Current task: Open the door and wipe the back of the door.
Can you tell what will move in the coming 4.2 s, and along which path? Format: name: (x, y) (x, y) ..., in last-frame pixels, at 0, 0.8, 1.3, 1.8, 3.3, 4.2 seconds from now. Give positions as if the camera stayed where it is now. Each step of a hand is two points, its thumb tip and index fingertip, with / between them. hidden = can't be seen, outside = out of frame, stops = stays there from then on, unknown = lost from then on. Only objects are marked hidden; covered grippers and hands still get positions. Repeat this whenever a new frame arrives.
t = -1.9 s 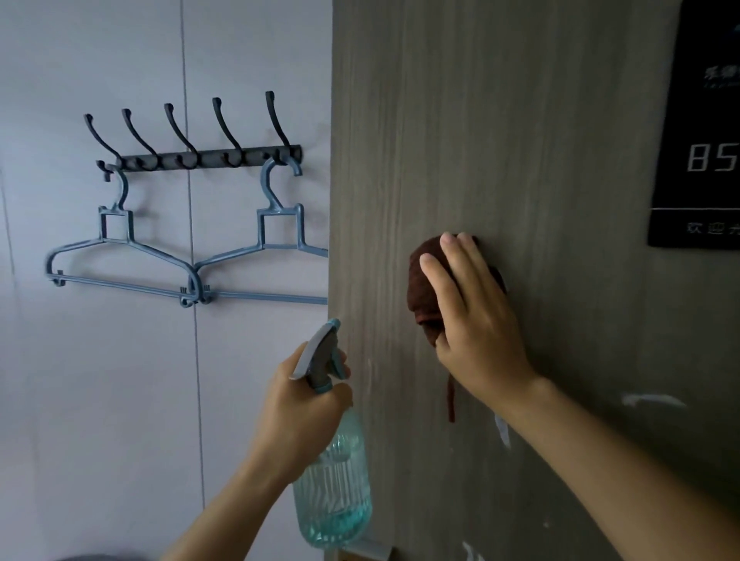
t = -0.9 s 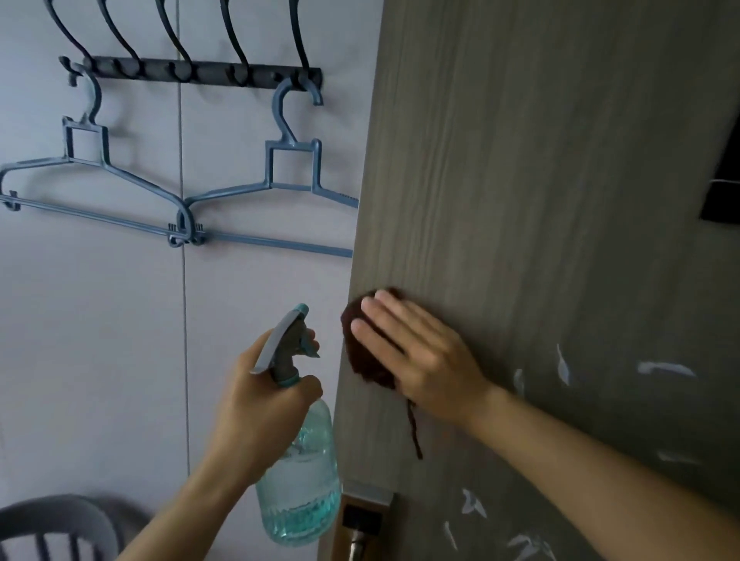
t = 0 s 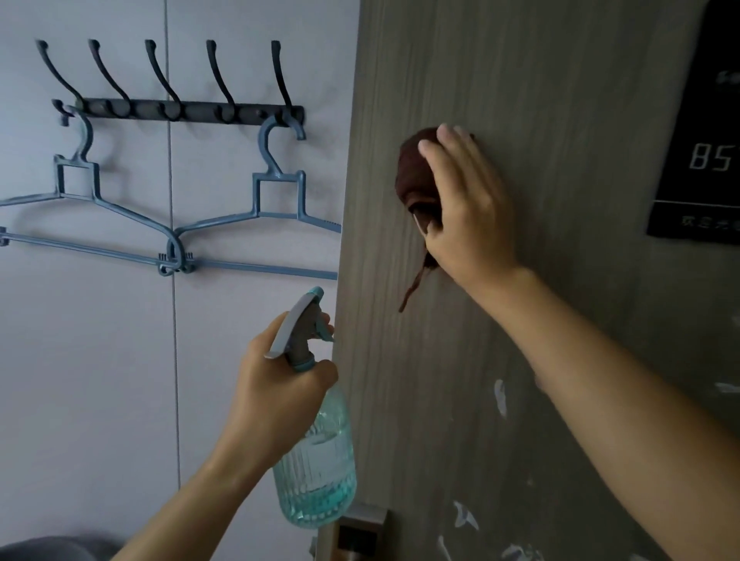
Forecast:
teal spray bottle with grey trigger: (314, 430) (459, 402) (623, 303) outside outside outside
dark brown cloth: (422, 182) (519, 231) outside outside outside outside
left hand: (330, 370)/(334, 330) (464, 345)/(479, 301) (630, 238)/(673, 183) outside outside outside
right hand: (430, 200)/(438, 145) (517, 255)/(536, 200) (733, 180)/outside outside outside outside

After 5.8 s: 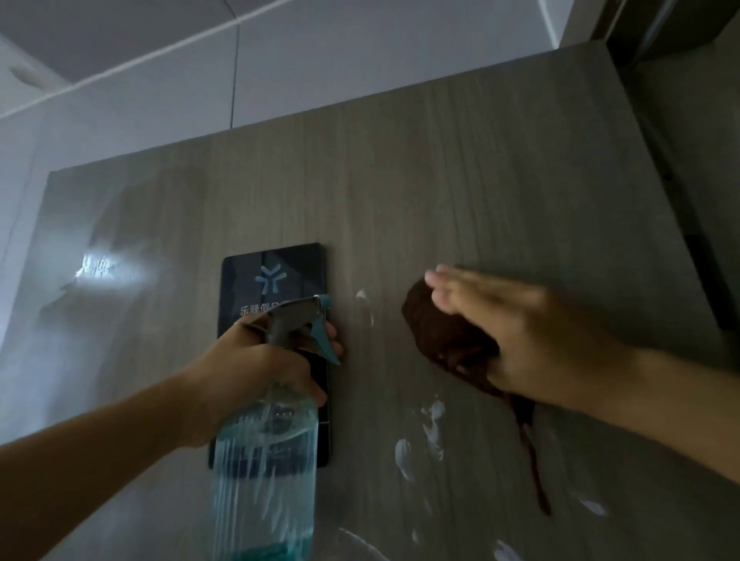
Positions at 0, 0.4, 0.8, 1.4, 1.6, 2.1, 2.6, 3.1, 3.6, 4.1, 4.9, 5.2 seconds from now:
teal spray bottle with grey trigger: (272, 440) (267, 435) (267, 437) (274, 448) (274, 446) (269, 446) (273, 455) outside outside (327, 480) (319, 483) (321, 480)
dark brown cloth: (451, 335) (382, 326) (380, 346) (386, 359) (374, 368) (416, 252) (456, 241) (529, 342) (567, 322) (515, 358) (518, 344) (516, 539)
left hand: (305, 392)/(333, 347) (306, 421)/(333, 356) (308, 409)/(330, 355) (305, 397)/(329, 352) (308, 393)/(330, 351) (310, 405)/(335, 352) (309, 394)/(334, 348) (433, 482)/(456, 450) (502, 536)/(523, 482) (370, 417)/(387, 369) (356, 433)/(369, 371) (356, 432)/(376, 381)
right hand: (458, 348)/(437, 292) (381, 341)/(371, 299) (376, 366)/(365, 332) (382, 386)/(351, 336) (357, 442)/(343, 323) (386, 259)/(397, 226) (440, 254)/(442, 215) (511, 358)/(502, 309) (550, 335)/(546, 290) (501, 379)/(492, 326) (493, 360)/(506, 313) outside/(477, 491)

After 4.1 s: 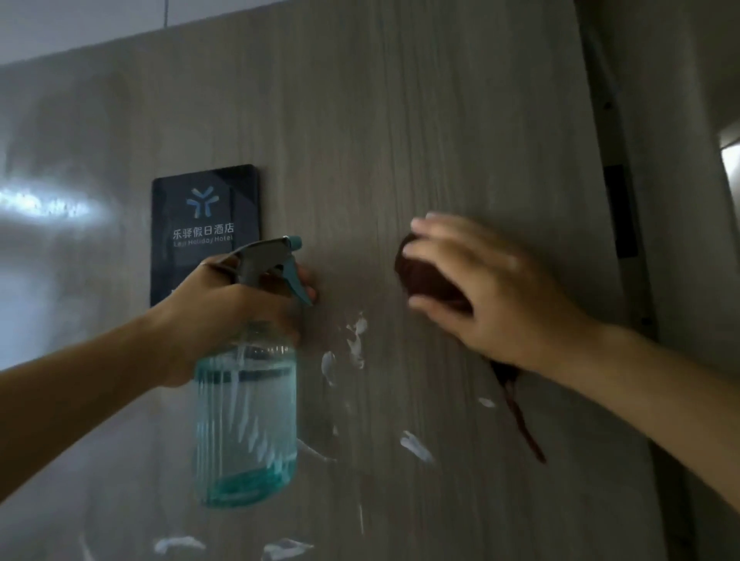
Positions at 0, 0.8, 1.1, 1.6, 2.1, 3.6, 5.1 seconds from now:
teal spray bottle with grey trigger: (249, 382) (243, 386) (247, 384) (288, 543) (257, 548) (184, 476) outside
dark brown cloth: (431, 278) (437, 265) (417, 428) (406, 281) (396, 275) (358, 356) (377, 470)
left hand: (292, 329)/(312, 287) (279, 343)/(299, 292) (282, 345)/(304, 299) (327, 462)/(343, 431) (291, 480)/(315, 431) (236, 411)/(258, 366) outside/(304, 557)
right hand: (415, 295)/(415, 249) (411, 279)/(431, 237) (403, 446)/(390, 392) (386, 290)/(398, 250) (373, 280)/(389, 247) (345, 363)/(343, 319) (350, 475)/(391, 424)

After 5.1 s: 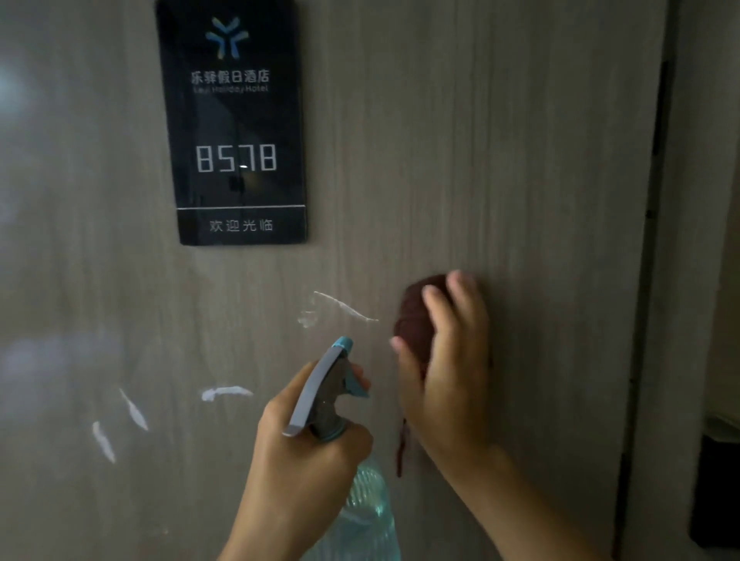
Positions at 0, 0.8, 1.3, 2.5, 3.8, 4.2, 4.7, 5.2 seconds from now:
teal spray bottle with grey trigger: (355, 495) (203, 473) (201, 465) (272, 480) outside outside outside outside
dark brown cloth: (422, 324) (361, 292) (293, 324) (395, 329) (498, 499) (500, 352) (427, 559) (414, 550)
left hand: (367, 435)/(373, 381) (239, 408)/(239, 362) (237, 406)/(240, 360) (298, 407)/(298, 363) outside/(436, 517) (377, 541)/(392, 493) outside/(370, 518) outside/(369, 512)
right hand: (400, 327)/(433, 289) (338, 290)/(371, 261) (285, 327)/(299, 289) (383, 336)/(400, 304) (471, 508)/(500, 467) (479, 349)/(513, 323) outside/(413, 527) outside/(424, 516)

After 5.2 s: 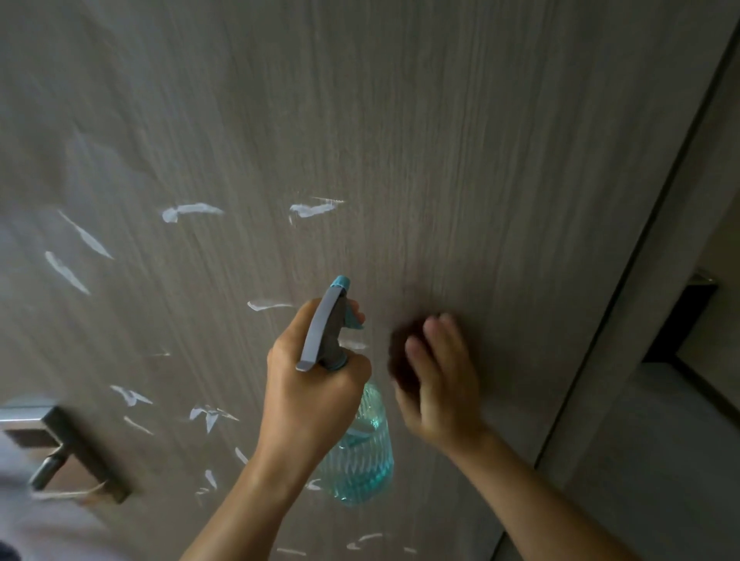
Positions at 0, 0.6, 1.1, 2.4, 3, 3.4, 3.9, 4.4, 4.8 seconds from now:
teal spray bottle with grey trigger: (358, 416) (363, 430) (362, 435) (284, 380) (211, 368) (173, 383) (168, 381) (145, 392) (90, 382)
dark brown cloth: (408, 356) (477, 267) (478, 375) (454, 184) (395, 133) (334, 189) (297, 180) (242, 229) (157, 238)
left hand: (357, 363)/(365, 321) (359, 374)/(367, 329) (360, 379)/(371, 337) (285, 321)/(291, 280) (227, 307)/(224, 259) (200, 317)/(192, 262) (178, 321)/(178, 278) (160, 329)/(156, 294) (106, 324)/(88, 275)
right hand: (396, 366)/(419, 329) (453, 268)/(497, 233) (452, 369)/(488, 344) (429, 181)/(492, 144) (363, 132)/(426, 98) (314, 196)/(341, 139) (282, 186)/(305, 132) (223, 242)/(250, 187) (145, 239)/(165, 186)

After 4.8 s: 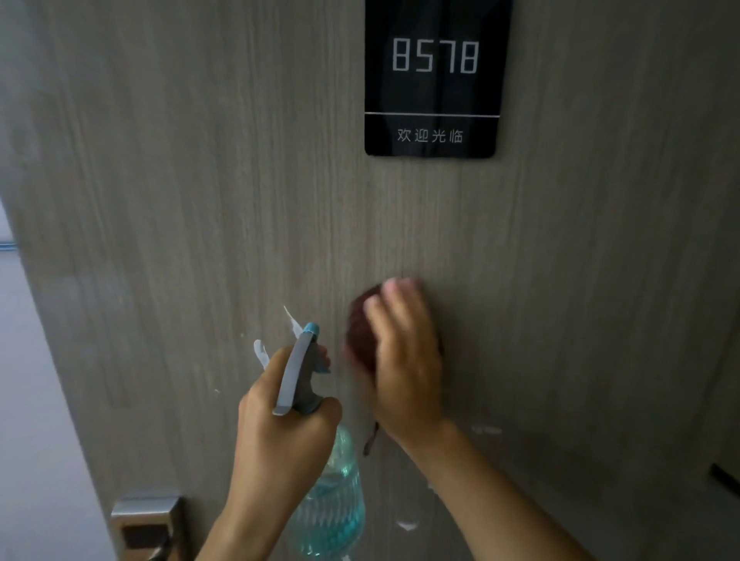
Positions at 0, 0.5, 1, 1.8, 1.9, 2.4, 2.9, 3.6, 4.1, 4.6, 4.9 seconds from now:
teal spray bottle with grey trigger: (331, 465) (300, 486) (285, 509) (253, 524) (245, 518) (193, 525) (178, 548) (138, 559) (139, 556) (154, 518) (196, 432)
dark brown cloth: (367, 332) (342, 339) (361, 324) (355, 285) (344, 277) (300, 287) (279, 331) (236, 289) (213, 336) (241, 386) (282, 249)
left hand: (323, 408)/(337, 364) (297, 425)/(307, 383) (286, 437)/(292, 409) (256, 455)/(253, 417) (244, 454)/(243, 414) (199, 460)/(193, 417) (187, 475)/(180, 431) (146, 482)/(136, 437) (149, 474)/(137, 428) (162, 441)/(148, 397) (202, 365)/(193, 329)
right hand: (350, 332)/(384, 292) (330, 341)/(354, 302) (339, 323)/(378, 291) (341, 268)/(373, 249) (326, 264)/(359, 244) (277, 279)/(314, 243) (257, 324)/(280, 283) (214, 282)/(249, 244) (198, 337)/(209, 293) (248, 426)/(218, 367) (276, 262)/(282, 206)

